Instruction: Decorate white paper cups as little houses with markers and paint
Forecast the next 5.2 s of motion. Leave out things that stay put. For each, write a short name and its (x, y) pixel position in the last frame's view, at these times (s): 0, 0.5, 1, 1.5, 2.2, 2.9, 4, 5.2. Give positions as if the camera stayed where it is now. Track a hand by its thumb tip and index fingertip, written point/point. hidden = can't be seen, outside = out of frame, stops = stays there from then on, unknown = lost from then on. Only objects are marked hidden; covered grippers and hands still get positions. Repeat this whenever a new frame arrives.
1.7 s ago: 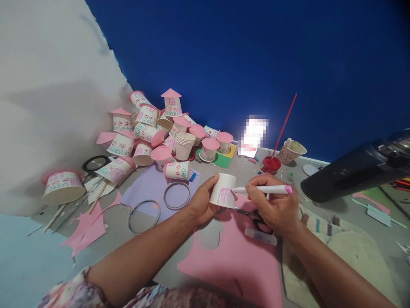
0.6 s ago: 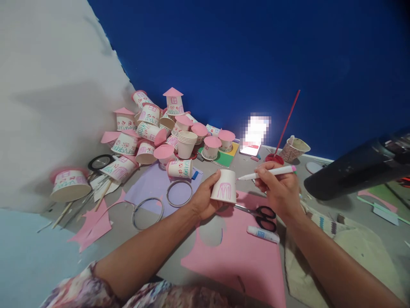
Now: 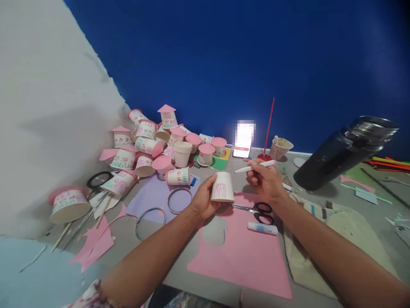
white marker with pink end: (256, 167) (256, 164) (256, 167) (257, 163) (264, 152) (260, 159) (253, 169) (247, 175)
right hand: (250, 162)/(251, 167) (250, 160)/(247, 164) (248, 160)/(247, 169) (247, 160)/(247, 163) (257, 145)/(259, 154) (253, 153)/(251, 161) (241, 166)/(241, 170) (235, 174)/(233, 175)

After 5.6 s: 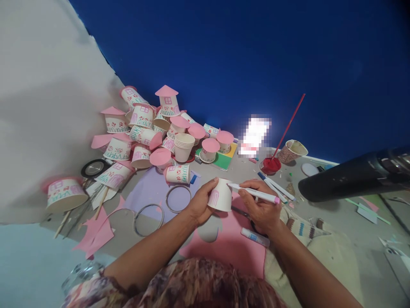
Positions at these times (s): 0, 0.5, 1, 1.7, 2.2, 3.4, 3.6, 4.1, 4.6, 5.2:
white marker with pink end: (254, 192) (254, 195) (253, 198) (256, 195) (256, 194) (258, 197) (258, 198) (257, 199) (253, 202) (258, 200)
right hand: (241, 188)/(238, 190) (242, 190)/(239, 193) (240, 193)/(238, 197) (243, 190)/(241, 192) (244, 189)/(241, 192) (244, 191)/(241, 196) (244, 192)/(241, 198) (243, 193)/(241, 199) (239, 196)/(236, 200) (243, 194)/(241, 200)

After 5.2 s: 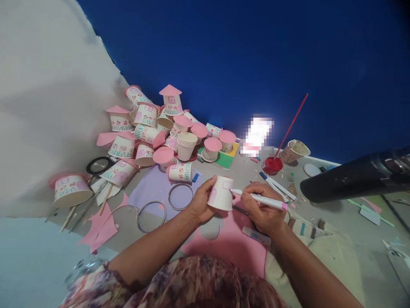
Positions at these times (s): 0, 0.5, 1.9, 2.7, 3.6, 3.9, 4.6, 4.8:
white paper cup with pink drawings: (222, 193) (222, 194) (223, 196) (223, 190) (250, 195) (243, 215) (225, 181) (225, 182)
white marker with pink end: (259, 198) (264, 197) (261, 199) (266, 191) (265, 178) (256, 188) (263, 195) (261, 197)
left hand: (217, 175)/(229, 180) (219, 176)/(230, 181) (222, 178)/(231, 182) (217, 174)/(227, 178) (233, 218)/(239, 176) (226, 224)/(251, 189) (225, 196)/(222, 165) (225, 197)/(223, 167)
right hand: (245, 192)/(242, 198) (249, 190)/(246, 194) (246, 191)/(243, 198) (252, 186)/(247, 182) (252, 182)/(252, 176) (242, 195)/(240, 188) (249, 191)/(247, 194) (249, 192)/(245, 197)

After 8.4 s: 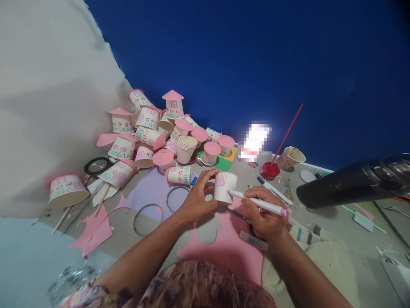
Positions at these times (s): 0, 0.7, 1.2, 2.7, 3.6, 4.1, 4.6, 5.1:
white marker with pink end: (258, 202) (261, 201) (264, 201) (258, 208) (266, 207) (259, 207) (267, 205) (263, 206)
right hand: (246, 197)/(243, 202) (249, 194)/(246, 202) (251, 195)/(247, 203) (244, 202)/(241, 209) (250, 199)/(249, 208) (246, 201)/(243, 209) (252, 199)/(251, 206) (250, 199)/(246, 206)

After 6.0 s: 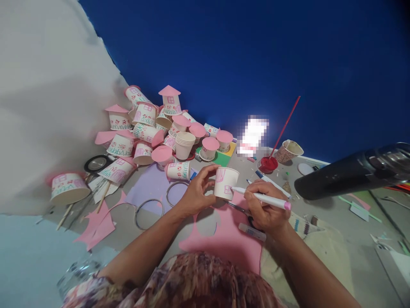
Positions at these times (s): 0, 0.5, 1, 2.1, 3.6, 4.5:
white paper cup with pink drawings: (225, 183) (226, 183) (225, 183) (220, 191) (226, 189) (225, 187)
white marker with pink end: (261, 197) (261, 197) (259, 200) (255, 180) (261, 200) (261, 201)
left hand: (223, 198)/(220, 168) (223, 200)/(220, 168) (224, 199)/(219, 168) (208, 176)/(231, 182) (215, 194)/(226, 175) (214, 191)/(223, 174)
right hand: (247, 191)/(245, 198) (247, 192)/(245, 199) (245, 194)/(243, 202) (241, 186)/(242, 173) (244, 197)/(239, 197) (245, 199)/(240, 200)

